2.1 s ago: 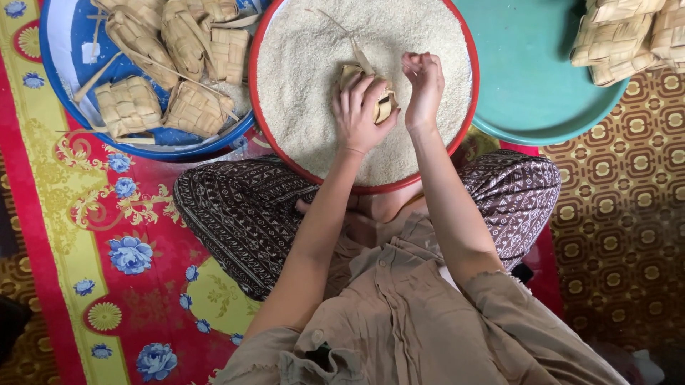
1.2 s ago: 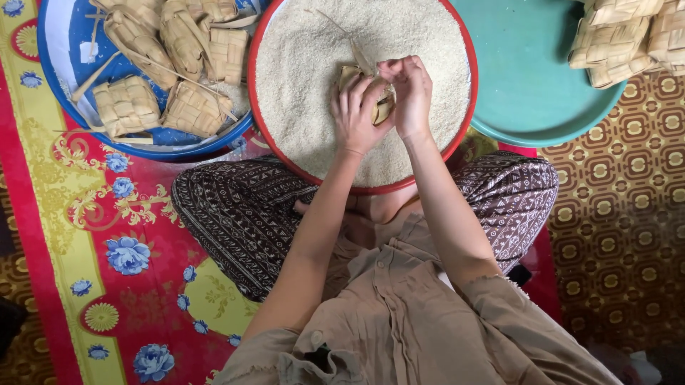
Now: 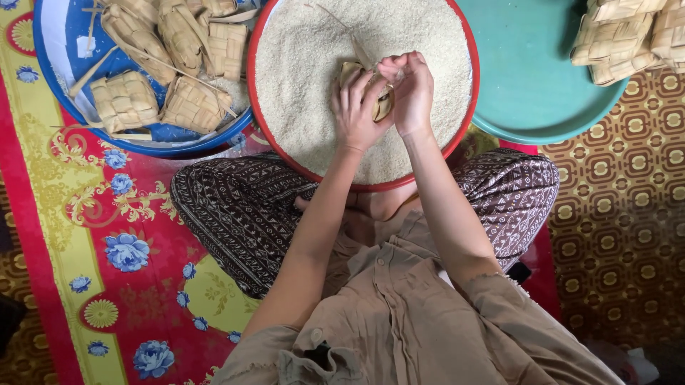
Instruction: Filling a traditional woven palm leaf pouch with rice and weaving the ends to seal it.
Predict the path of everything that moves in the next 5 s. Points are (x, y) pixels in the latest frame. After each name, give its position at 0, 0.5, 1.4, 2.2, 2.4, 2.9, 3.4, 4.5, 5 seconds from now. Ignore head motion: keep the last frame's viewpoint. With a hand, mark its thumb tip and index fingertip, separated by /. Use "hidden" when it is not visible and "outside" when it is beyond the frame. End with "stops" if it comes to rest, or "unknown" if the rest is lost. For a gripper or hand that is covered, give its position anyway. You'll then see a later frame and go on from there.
left hand: (398, 104)/(383, 74) (396, 101)/(385, 76) (396, 104)/(384, 75) (395, 102)/(385, 75) (398, 103)/(384, 75) (398, 104)/(388, 80) (398, 104)/(387, 78) (290, 77)/(306, 74) (281, 69)/(298, 52)
right hand: (416, 55)/(399, 63) (423, 70)/(411, 63) (407, 57)/(389, 63) (438, 65)/(427, 66) (423, 58)/(406, 63) (415, 91)/(411, 82) (396, 111)/(407, 86) (324, 116)/(308, 89) (314, 110)/(300, 78)

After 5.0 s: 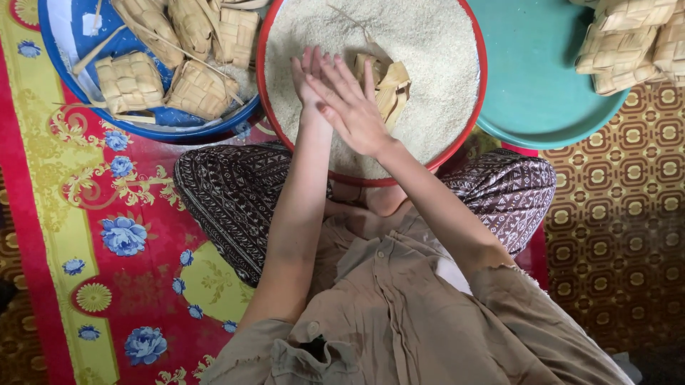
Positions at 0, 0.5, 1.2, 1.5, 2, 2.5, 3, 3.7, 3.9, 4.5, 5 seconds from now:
woven palm leaf pouch: (383, 87) (383, 87) (383, 87) (383, 87) (383, 87) (383, 87) (437, 87) (382, 81) (376, 79) (378, 79) (355, 76)
left hand: (288, 64)/(307, 47) (298, 59)/(336, 53) (280, 78)/(308, 58) (281, 79)/(308, 55) (303, 57)/(329, 35) (428, 102)/(421, 85) (398, 89)/(397, 66) (385, 97)/(383, 72) (381, 87)/(373, 61) (372, 85)/(356, 56) (358, 74)/(332, 48)
right hand: (322, 107)/(310, 74) (326, 88)/(318, 62) (332, 132)/(338, 91) (334, 133)/(334, 94) (369, 101)/(365, 67) (436, 114)/(437, 107) (365, 164)/(389, 108) (386, 121)/(389, 79) (383, 135)/(388, 81) (380, 126)/(381, 117) (378, 119)/(374, 109)

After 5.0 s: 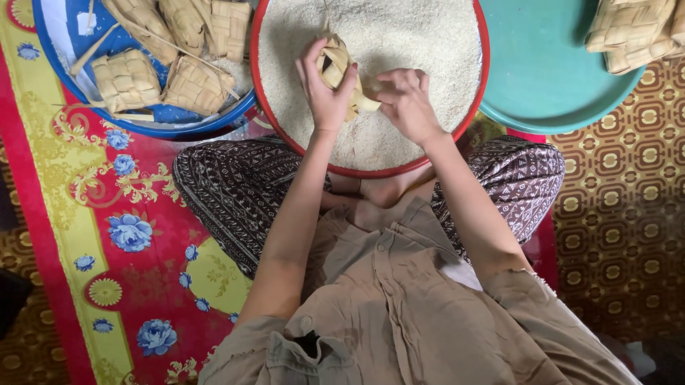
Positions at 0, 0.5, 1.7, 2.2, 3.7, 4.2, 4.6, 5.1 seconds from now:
woven palm leaf pouch: (334, 66) (330, 66) (342, 70) (349, 71) (357, 79) (352, 72) (349, 59) (333, 36)
left hand: (355, 64)/(326, 38) (353, 61)/(324, 35) (362, 69)/(334, 44) (377, 81)/(358, 52) (378, 81)/(372, 61) (382, 78)/(376, 56) (390, 76)/(383, 50) (391, 74)/(383, 49)
right hand: (377, 110)/(372, 100) (388, 84)/(382, 75) (379, 92)/(359, 67) (378, 95)/(350, 72) (391, 110)/(379, 94) (401, 93)/(399, 83) (394, 64)/(387, 57) (435, 51)/(423, 54)

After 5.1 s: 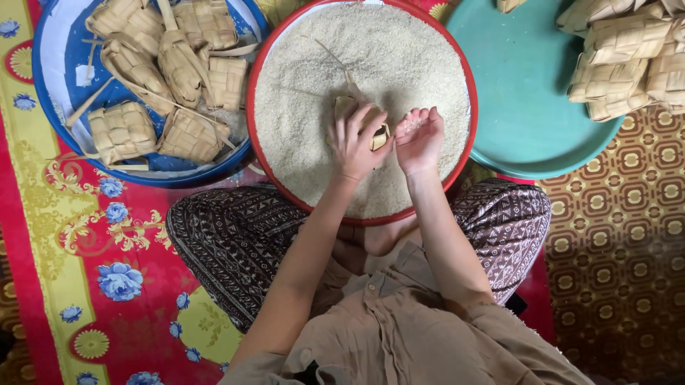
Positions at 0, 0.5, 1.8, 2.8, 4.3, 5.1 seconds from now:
right hand: (436, 108)/(425, 111) (426, 94)/(407, 109) (416, 106)/(403, 111) (421, 103)/(411, 106) (432, 100)/(415, 102) (424, 110)/(412, 110)

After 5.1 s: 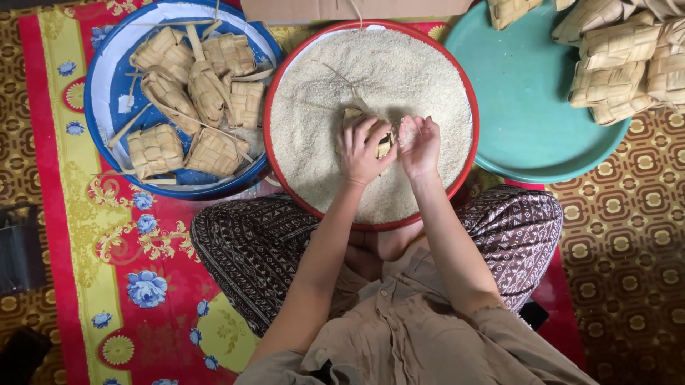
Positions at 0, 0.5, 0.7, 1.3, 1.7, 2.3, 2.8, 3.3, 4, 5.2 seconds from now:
right hand: (431, 114)/(419, 115) (406, 110)/(400, 101) (390, 120)/(385, 114) (398, 109)/(389, 107) (400, 120)/(398, 114) (405, 112)/(396, 109) (418, 119)/(416, 113) (402, 109)/(391, 105) (421, 109)/(409, 105) (418, 104)/(408, 101)

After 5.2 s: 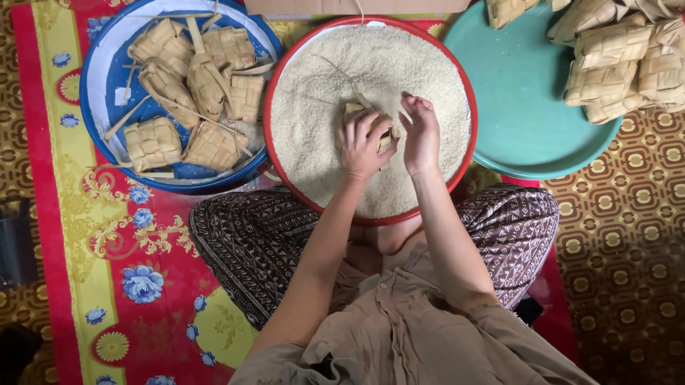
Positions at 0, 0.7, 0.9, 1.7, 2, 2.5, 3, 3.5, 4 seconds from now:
right hand: (420, 103)/(409, 100) (411, 135)/(402, 127) (400, 136)/(395, 127) (420, 117)/(399, 121) (410, 117)/(397, 119) (423, 115)/(414, 118) (405, 116)/(397, 119) (421, 121)/(412, 121) (396, 134)/(391, 130)

